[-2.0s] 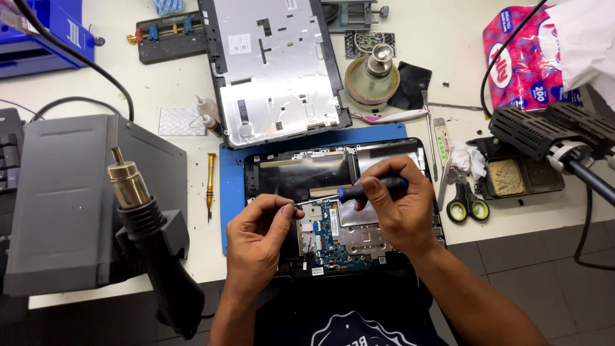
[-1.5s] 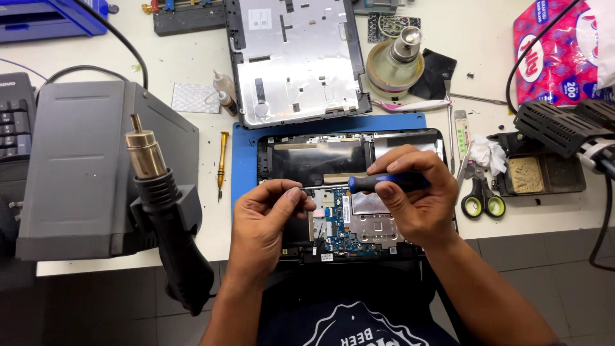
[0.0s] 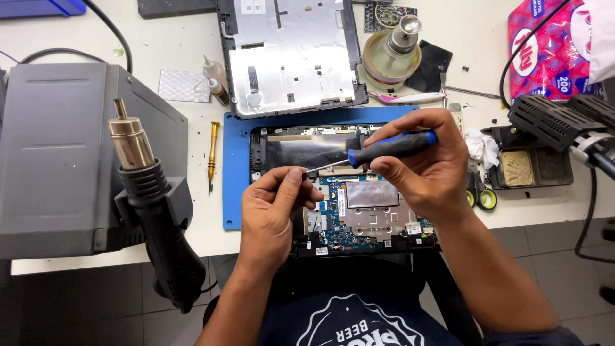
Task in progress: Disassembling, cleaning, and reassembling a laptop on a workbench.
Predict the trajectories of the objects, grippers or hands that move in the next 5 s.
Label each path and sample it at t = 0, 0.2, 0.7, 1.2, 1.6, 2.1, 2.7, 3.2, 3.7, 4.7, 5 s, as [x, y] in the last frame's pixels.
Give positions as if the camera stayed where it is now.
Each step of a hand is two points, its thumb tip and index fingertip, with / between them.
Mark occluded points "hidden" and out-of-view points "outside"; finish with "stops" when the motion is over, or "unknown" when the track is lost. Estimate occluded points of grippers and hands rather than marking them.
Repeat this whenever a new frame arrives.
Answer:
blue and black screwdriver: [373, 153] [368, 153] [361, 155] [356, 155] [331, 177] [310, 189] [303, 192] [279, 212] [250, 226] [243, 225] [242, 217]
left hand: [296, 173]/[308, 174] [295, 173]/[307, 173] [282, 174]/[303, 178] [258, 172]/[292, 172] [218, 224]/[244, 187] [217, 241]/[226, 195] [215, 245]/[229, 195] [215, 246]/[226, 196] [282, 229]/[267, 207] [271, 218]/[241, 193] [271, 220]/[232, 191]
right hand: [376, 159]/[402, 122] [373, 156]/[394, 130] [369, 153]/[386, 134] [367, 150]/[382, 132] [333, 173]/[346, 150] [309, 186]/[318, 165] [301, 196]/[309, 176] [274, 226]/[276, 205] [231, 243]/[264, 220] [239, 250]/[213, 216] [237, 234]/[238, 209]

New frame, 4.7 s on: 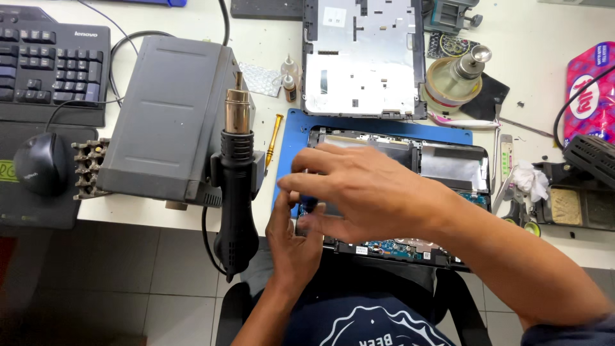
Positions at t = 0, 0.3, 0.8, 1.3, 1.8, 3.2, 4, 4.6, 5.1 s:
blue and black screwdriver: [307, 203] [307, 197] hidden hidden hidden [435, 167] [461, 143] [480, 126] [480, 126]
left hand: [320, 209]/[296, 181] [320, 210]/[290, 176] [322, 213]/[290, 179] [321, 218]/[295, 178] [323, 213]/[294, 177] [383, 181]/[383, 167] [380, 185]/[376, 167] [373, 180]/[370, 165] [372, 177]/[369, 164]
right hand: [300, 225]/[283, 190] [298, 211]/[304, 188] [311, 213]/[281, 211] [328, 206]/[291, 213] [325, 210]/[291, 211] [424, 179]/[417, 165] [442, 136]/[439, 119] [406, 123]/[401, 95] [404, 107]/[408, 99]

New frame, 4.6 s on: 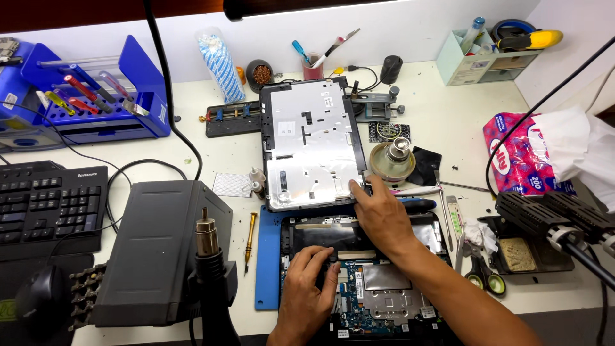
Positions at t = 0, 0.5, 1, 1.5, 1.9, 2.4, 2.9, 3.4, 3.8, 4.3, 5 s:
laptop bottom cover with silver lining: [311, 142] [312, 146] [333, 132] [370, 140] [346, 187] [320, 180] [324, 195] [362, 192] [355, 245] [360, 183] [330, 248]
left hand: [337, 265]/[334, 250] [337, 261]/[334, 248] [329, 264]/[330, 250] [326, 262]/[313, 237] [331, 253]/[341, 238] [319, 284]/[324, 277] [320, 306]/[315, 327] [333, 285]/[338, 272] [227, 294]/[301, 252] [326, 268]/[320, 230] [300, 266]/[301, 257]
right hand: [362, 202]/[352, 180] [357, 190]/[361, 180] [402, 192]/[395, 178] [466, 196]/[464, 180] [435, 222]/[428, 210] [407, 230]/[402, 223] [386, 218]/[404, 170] [452, 215]/[453, 194] [418, 307]/[405, 297] [471, 220]/[482, 194] [418, 197]/[412, 202]

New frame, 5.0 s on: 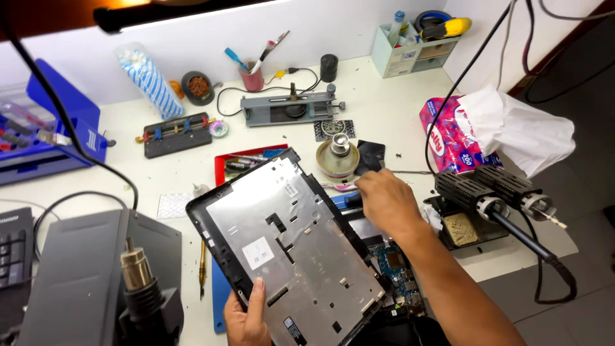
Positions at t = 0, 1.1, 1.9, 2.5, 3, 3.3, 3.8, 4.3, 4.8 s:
laptop bottom cover with silver lining: [288, 255] [263, 248] [251, 232] [289, 257] [294, 259] [291, 248] [291, 237] [282, 229] [303, 243]
pink and white toothbrush: [342, 187] [340, 175] [365, 226] [349, 256] [310, 281] [294, 244] [302, 316] [325, 311] [289, 272]
left hand: [257, 279]/[260, 269] [241, 286]/[243, 280] [239, 278]/[234, 266] [248, 269]/[232, 240] [233, 271]/[230, 259] [233, 279]/[232, 260] [232, 271]/[236, 253] [228, 266]/[238, 245] [244, 266]/[256, 247]
right hand: [367, 191]/[363, 196] [359, 193]/[355, 188] [391, 241]/[375, 228] [384, 253]/[360, 244] [330, 281]/[318, 268] [323, 234]/[306, 234] [324, 287]/[308, 301] [352, 296]/[324, 296] [323, 249]/[291, 256]

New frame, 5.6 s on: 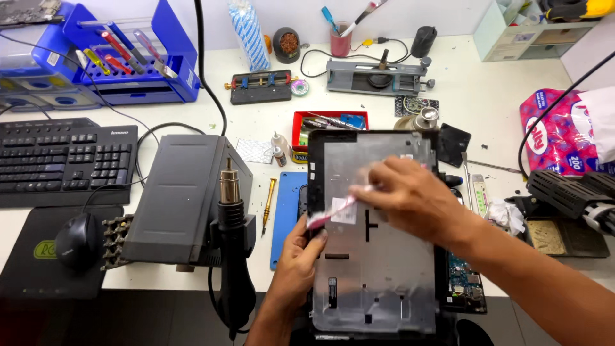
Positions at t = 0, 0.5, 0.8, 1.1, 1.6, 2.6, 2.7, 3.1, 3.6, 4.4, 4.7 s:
laptop bottom cover with silver lining: [375, 231] [383, 243] [372, 244] [368, 240] [354, 230] [344, 228] [345, 230] [339, 223] [319, 205] [310, 178] [317, 177]
pink and white toothbrush: [346, 204] [372, 142] [387, 151] [377, 152] [398, 196] [422, 150] [413, 151] [402, 180] [421, 231] [438, 231] [448, 219]
left hand: [325, 233]/[325, 208] [332, 236]/[339, 209] [323, 238]/[325, 211] [320, 237]/[323, 209] [307, 232]/[310, 207] [300, 241]/[295, 216] [301, 244]/[293, 217] [297, 236]/[293, 210] [283, 224]/[278, 199] [282, 207]/[283, 193] [287, 207]/[282, 186]
right hand: [366, 197]/[352, 190] [409, 140]/[387, 128] [416, 162]/[399, 138] [414, 154]/[390, 144] [436, 201]/[406, 191] [429, 176]/[431, 154] [423, 176]/[421, 151] [416, 201]/[408, 180] [446, 248]/[429, 231] [468, 249]/[447, 232] [480, 231]/[460, 216]

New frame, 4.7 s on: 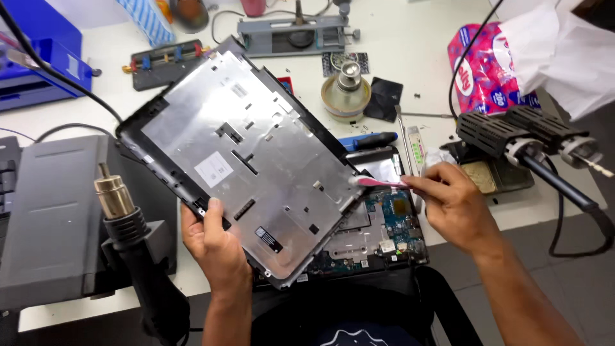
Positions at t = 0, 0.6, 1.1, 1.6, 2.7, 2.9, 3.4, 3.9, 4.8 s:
laptop bottom cover with silver lining: [245, 163] [264, 185] [259, 179] [253, 158] [293, 135] [275, 135] [275, 143] [294, 158] [249, 163]
pink and white toothbrush: [392, 184] [387, 211] [392, 199] [392, 185] [324, 203] [306, 195] [309, 197] [270, 153] [338, 51]
left hand: [214, 203]/[205, 180] [227, 204]/[204, 179] [217, 205]/[195, 186] [207, 201]/[184, 182] [249, 190]/[252, 173] [226, 188]/[233, 164] [231, 195]/[231, 171] [239, 203]/[240, 178] [200, 218]/[199, 191]
right hand: [424, 190]/[403, 178] [426, 211]/[396, 201] [432, 199]/[403, 189] [422, 212]/[407, 186] [370, 194]/[337, 181] [324, 189]/[311, 175] [349, 192]/[310, 182] [305, 144]/[278, 139] [360, 92]/[350, 71]

